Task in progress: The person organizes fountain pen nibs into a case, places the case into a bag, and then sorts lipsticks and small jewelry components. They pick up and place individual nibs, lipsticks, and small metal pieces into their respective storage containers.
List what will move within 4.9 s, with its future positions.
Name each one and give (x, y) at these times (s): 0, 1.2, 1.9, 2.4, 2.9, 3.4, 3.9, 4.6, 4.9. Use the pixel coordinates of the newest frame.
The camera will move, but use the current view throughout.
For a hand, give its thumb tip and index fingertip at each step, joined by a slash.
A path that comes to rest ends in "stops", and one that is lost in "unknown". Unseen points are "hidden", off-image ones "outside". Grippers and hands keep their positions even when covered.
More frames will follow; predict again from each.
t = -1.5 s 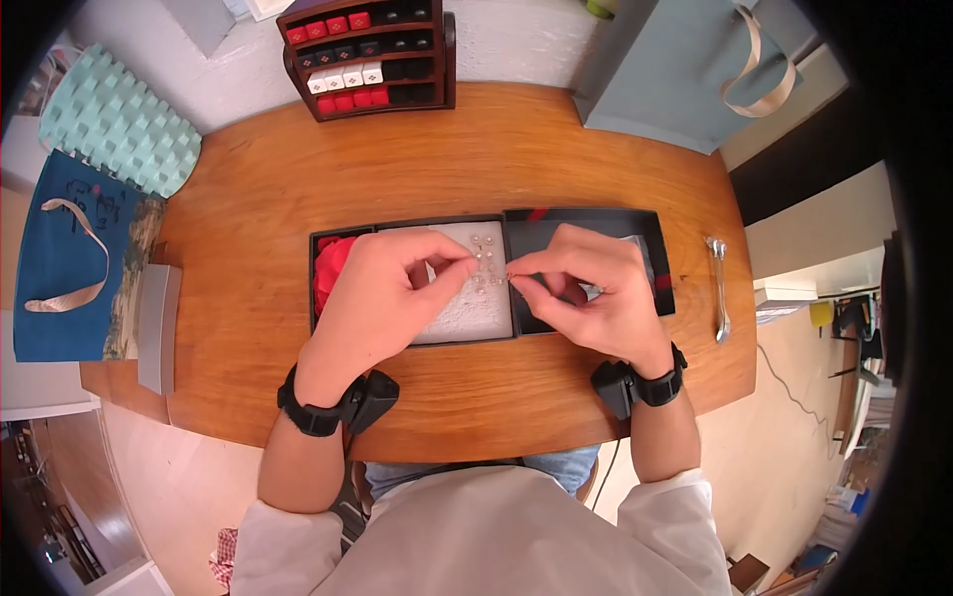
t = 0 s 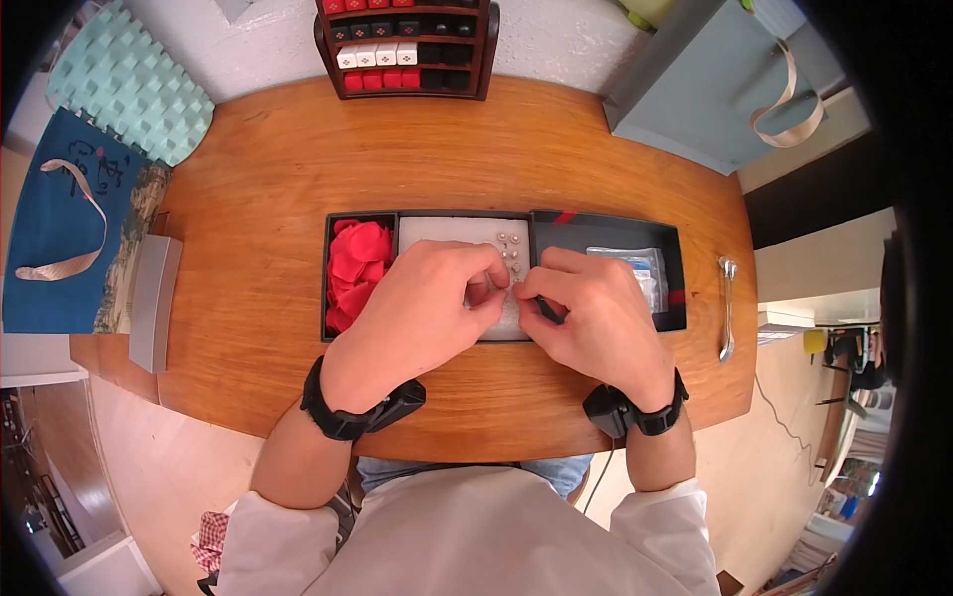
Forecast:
small stud earring: hidden (584, 260) (543, 274) (544, 272) (546, 283) (535, 276) (516, 295) (506, 297) (504, 295)
left hand: (499, 298)/(496, 287) (471, 251)/(444, 259) (539, 296)/(542, 262) (540, 284)/(543, 264) (540, 294)/(543, 262) (534, 288)/(533, 262) (507, 258)/(506, 242) (484, 296)/(484, 293) (488, 298)/(485, 293)
right hand: (534, 302)/(536, 300) (620, 267)/(616, 254) (569, 283)/(571, 271) (561, 285)/(565, 272) (562, 290)/(563, 276) (558, 289)/(555, 279) (537, 307)/(539, 296) (527, 310)/(527, 300) (525, 310)/(526, 302)

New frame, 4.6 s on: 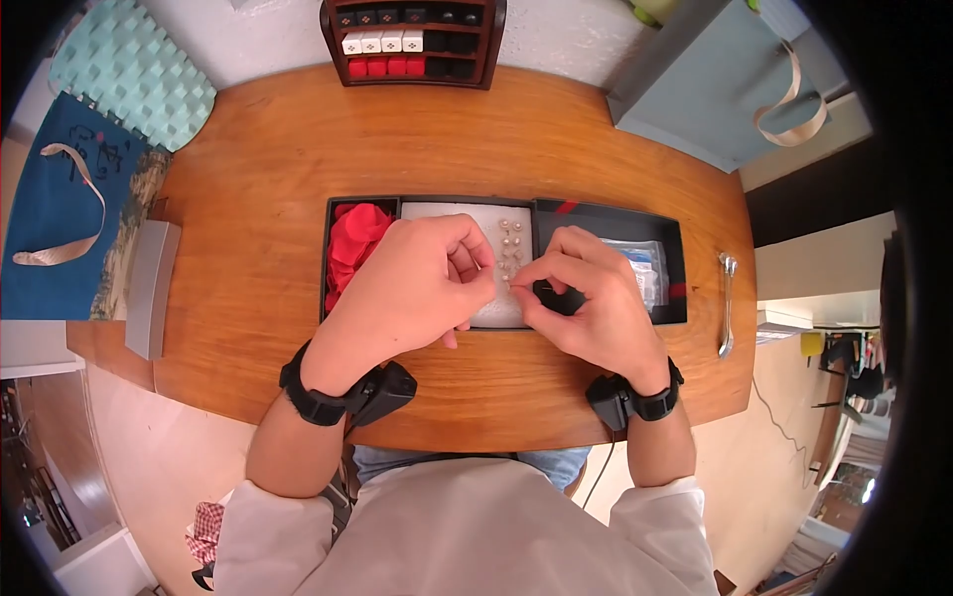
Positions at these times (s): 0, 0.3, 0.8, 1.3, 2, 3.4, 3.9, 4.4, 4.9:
small stud earring: (573, 255) (573, 255) (573, 255) (573, 255) (573, 255) (555, 270) (534, 241) (541, 250) (539, 252)
left hand: (487, 283)/(486, 279) (490, 284)/(487, 280) (507, 289)/(491, 280) (506, 287)/(487, 278) (516, 268)/(497, 270) (532, 261)/(549, 278) (530, 237)/(535, 254) (531, 234)/(543, 263) (536, 251)/(542, 265)
right hand: (529, 298)/(530, 287) (527, 298)/(528, 289) (554, 290)/(552, 279) (595, 243)/(598, 234) (599, 264)/(596, 246) (576, 277)/(567, 265) (540, 262)/(546, 242) (543, 265)/(553, 246) (552, 264)/(550, 245)

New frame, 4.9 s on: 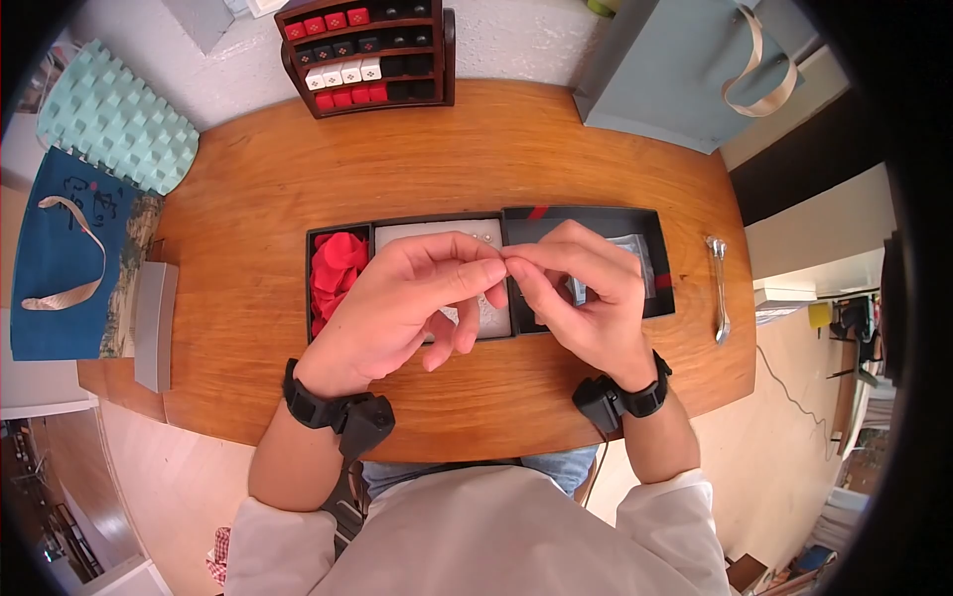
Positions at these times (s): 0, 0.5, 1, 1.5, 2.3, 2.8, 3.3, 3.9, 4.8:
small stud earring: (505, 261) (506, 273) (484, 293) (486, 296) (488, 298) (486, 300) (481, 300) (481, 300) hidden
small stud earring: (554, 257) (554, 257) (554, 257) (554, 257) (554, 257) (554, 257) (554, 257) (554, 257) (512, 273)
left hand: (493, 262)/(505, 275) (497, 272)/(496, 279) (471, 240)/(474, 251) (468, 296)/(460, 301) (464, 302)/(459, 298) (465, 300)/(458, 298) (465, 300)/(458, 298) (474, 288)/(458, 294) (497, 267)/(513, 285)
right hand: (516, 272)/(510, 254) (514, 287)/(519, 276) (503, 299)/(511, 298) (503, 299)/(513, 298) (504, 313)/(519, 314) (498, 317)/(519, 316) (495, 321)/(519, 320) (582, 243)/(597, 247) (521, 285)/(519, 269)

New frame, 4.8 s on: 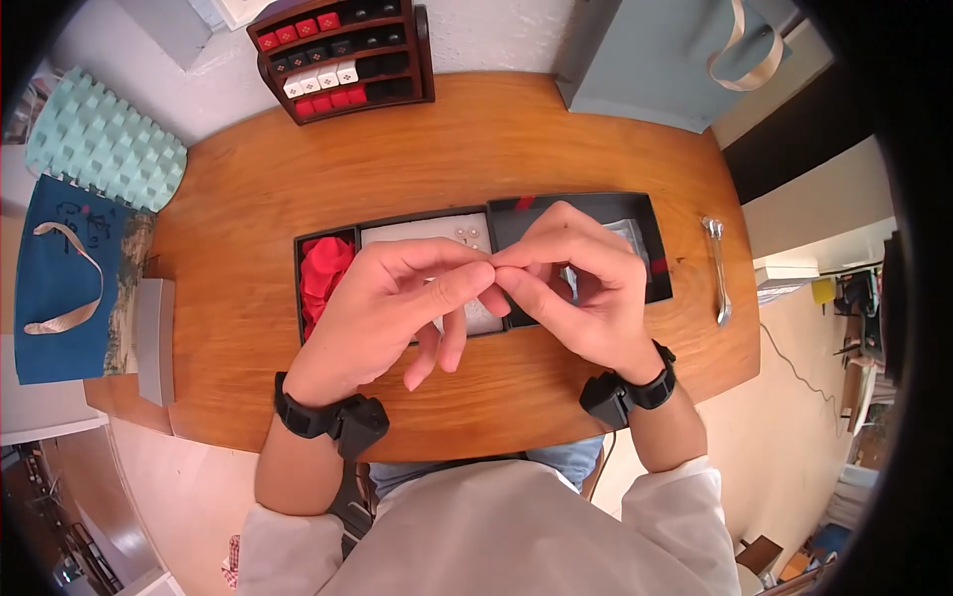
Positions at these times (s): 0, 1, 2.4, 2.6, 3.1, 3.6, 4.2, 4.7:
small stud earring: (519, 287) (519, 287) (519, 287) (519, 287) (519, 287) (524, 277) (513, 263) (502, 257)
left hand: (477, 262)/(497, 279) (460, 312)/(454, 324) (470, 301)/(450, 316) (471, 299)/(447, 316) (473, 298)/(443, 313) (471, 257)/(457, 273) (499, 281)/(508, 255) (488, 273)/(497, 256)
right hand: (505, 278)/(501, 263) (523, 252)/(515, 241) (528, 244)/(519, 234) (528, 241)/(521, 231) (543, 232)/(539, 230) (536, 283)/(534, 273) (527, 267)/(517, 262) (514, 268)/(509, 253)

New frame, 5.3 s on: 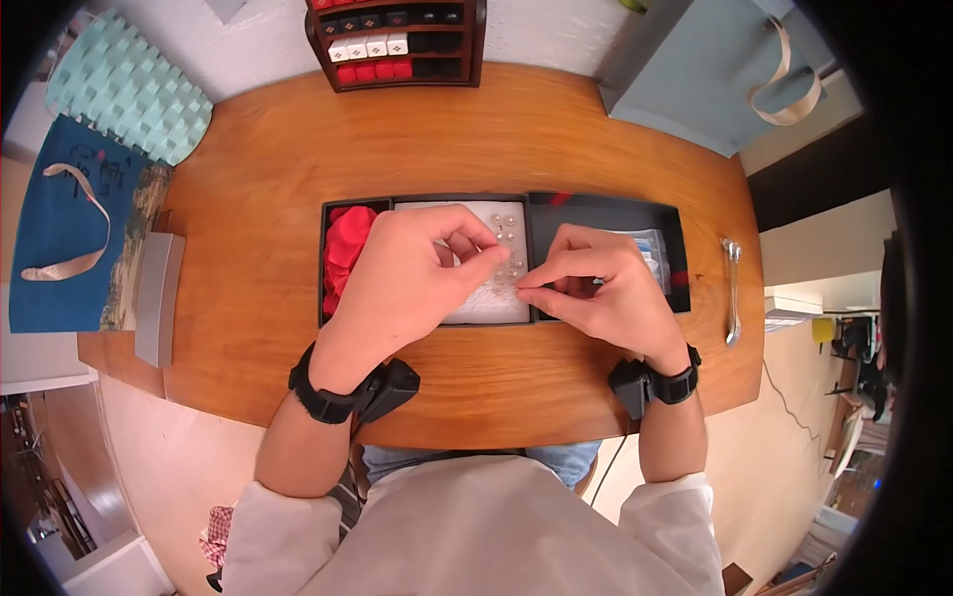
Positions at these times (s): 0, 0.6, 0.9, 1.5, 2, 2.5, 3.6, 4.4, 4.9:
small clear zip bag with white label: (646, 256) (646, 256) (646, 256) (646, 256) (646, 256) hidden (633, 266) (828, 101) (744, 203)
left hand: (499, 250)/(492, 250) (502, 278)/(488, 282) (504, 280)/(490, 284) (504, 289)/(491, 291) (504, 291)/(491, 293) (506, 293)/(490, 296) (515, 242)/(483, 267) (659, 29)/(657, 49) (617, 199)/(623, 196)
right hand: (533, 300)/(526, 286) (530, 298)/(525, 287) (529, 299)/(525, 288) (529, 300)/(526, 290) (530, 306)/(528, 291) (560, 265)/(561, 257) (640, 269)/(641, 241) (777, 139)/(760, 90) (735, 216)/(714, 211)

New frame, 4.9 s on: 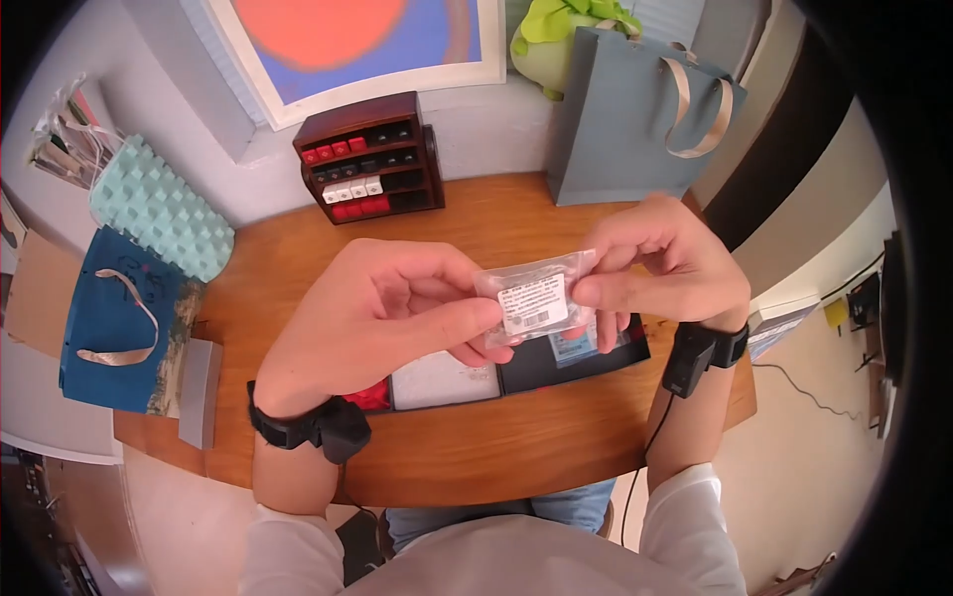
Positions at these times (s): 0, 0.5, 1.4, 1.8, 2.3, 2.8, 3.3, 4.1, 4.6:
small clear zip bag with white label: (535, 299) (513, 286) (525, 274) (528, 287) (530, 292) (525, 286) (525, 284) (552, 280) (533, 257)
left hand: (482, 312)/(497, 305) (460, 284)/(474, 295) (464, 279)/(468, 291) (464, 289)/(470, 295) (469, 305)/(476, 300) (465, 302)/(473, 295) (464, 301)/(473, 298) (489, 267)/(502, 276) (481, 273)/(486, 274)
right hand: (587, 291)/(573, 292) (574, 284)/(574, 298) (586, 288)/(578, 293) (589, 302)/(581, 299) (594, 301)/(577, 303) (591, 297)/(572, 299) (589, 295)/(569, 293) (558, 279)/(530, 239) (590, 264)/(578, 252)

